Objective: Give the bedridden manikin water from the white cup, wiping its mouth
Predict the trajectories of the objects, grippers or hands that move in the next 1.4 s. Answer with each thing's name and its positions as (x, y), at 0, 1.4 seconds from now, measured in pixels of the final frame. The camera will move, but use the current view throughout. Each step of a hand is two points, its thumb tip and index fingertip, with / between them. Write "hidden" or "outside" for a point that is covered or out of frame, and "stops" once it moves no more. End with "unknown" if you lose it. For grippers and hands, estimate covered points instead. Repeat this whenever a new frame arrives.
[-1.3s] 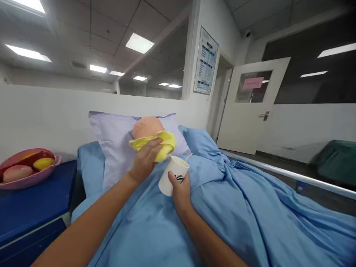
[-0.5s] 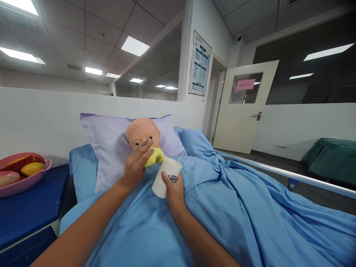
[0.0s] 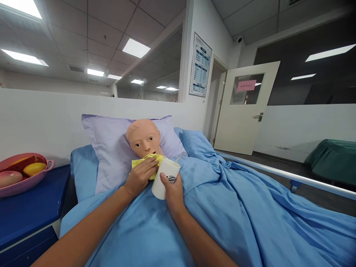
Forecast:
white cup with straw: (165, 178) (106, 196)
yellow cloth: (148, 163) outside
left hand: (153, 170)/(162, 165) outside
right hand: (161, 172)/(168, 166) (96, 194)/(114, 185)

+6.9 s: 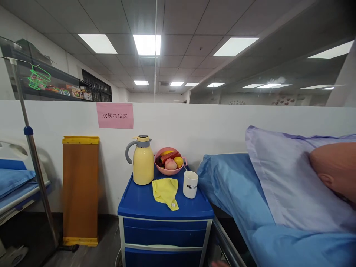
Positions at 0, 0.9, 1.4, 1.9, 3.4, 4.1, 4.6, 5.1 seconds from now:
yellow thermos jug: (143, 161) (143, 161) (143, 162) (144, 163) (162, 169) (162, 167) (164, 165) (164, 165)

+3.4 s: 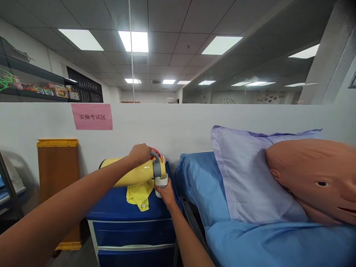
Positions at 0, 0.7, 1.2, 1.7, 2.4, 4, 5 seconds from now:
yellow thermos jug: (133, 171) (134, 169) (135, 167) (136, 166) (137, 163) (119, 167) hidden
left hand: (151, 155)/(147, 157) (152, 155)/(149, 156) (156, 155)/(151, 155) (158, 155)/(155, 155) (160, 156)/(158, 154) (107, 148)/(107, 155) unknown

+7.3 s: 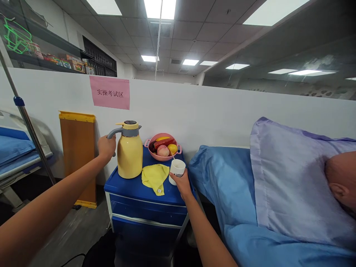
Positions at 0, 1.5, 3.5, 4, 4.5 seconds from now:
white cup with straw: (177, 172) (177, 172) outside outside outside
yellow cloth: (155, 178) (158, 178) hidden outside outside
yellow thermos jug: (130, 151) (268, 229) stops
left hand: (115, 136)/(114, 143) (160, 190)/(158, 174) unknown
right hand: (171, 173)/(179, 165) (170, 173)/(179, 165) outside outside outside

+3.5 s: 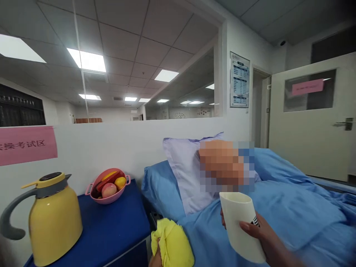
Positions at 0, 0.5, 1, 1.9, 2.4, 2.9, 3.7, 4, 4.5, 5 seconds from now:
white cup with straw: (243, 226) (275, 206) (275, 213) stops
yellow cloth: hidden (217, 231) (247, 224) (249, 228) (248, 228) (250, 229) (253, 230) stops
right hand: (239, 220)/(227, 216) (266, 198)/(259, 195) (268, 209)/(263, 201) (264, 210)/(259, 202) (264, 208)/(260, 201) (264, 207)/(257, 200) stops

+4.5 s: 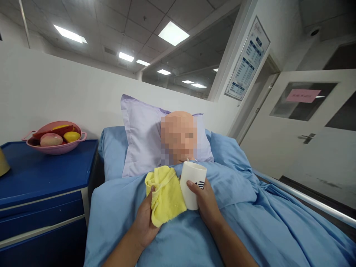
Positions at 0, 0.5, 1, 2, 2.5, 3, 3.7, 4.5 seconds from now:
white cup with straw: (193, 185) (193, 185) (193, 185) (193, 185) (193, 185) (204, 182) (207, 181) (208, 181)
yellow cloth: (166, 194) (166, 195) (166, 195) (165, 195) (165, 194) (160, 154) (190, 150) (190, 155)
left hand: (157, 186)/(169, 182) (157, 186)/(168, 182) (157, 187)/(168, 183) (156, 186)/(168, 182) (159, 187)/(168, 182) (159, 155)/(155, 148) (194, 161)/(203, 156) (197, 164)/(206, 160)
right hand: (187, 179)/(188, 171) (187, 179)/(188, 170) (187, 179)/(188, 171) (189, 178)/(188, 169) (189, 178)/(188, 170) (200, 175)/(205, 170) (204, 173)/(210, 168) (204, 172)/(208, 168)

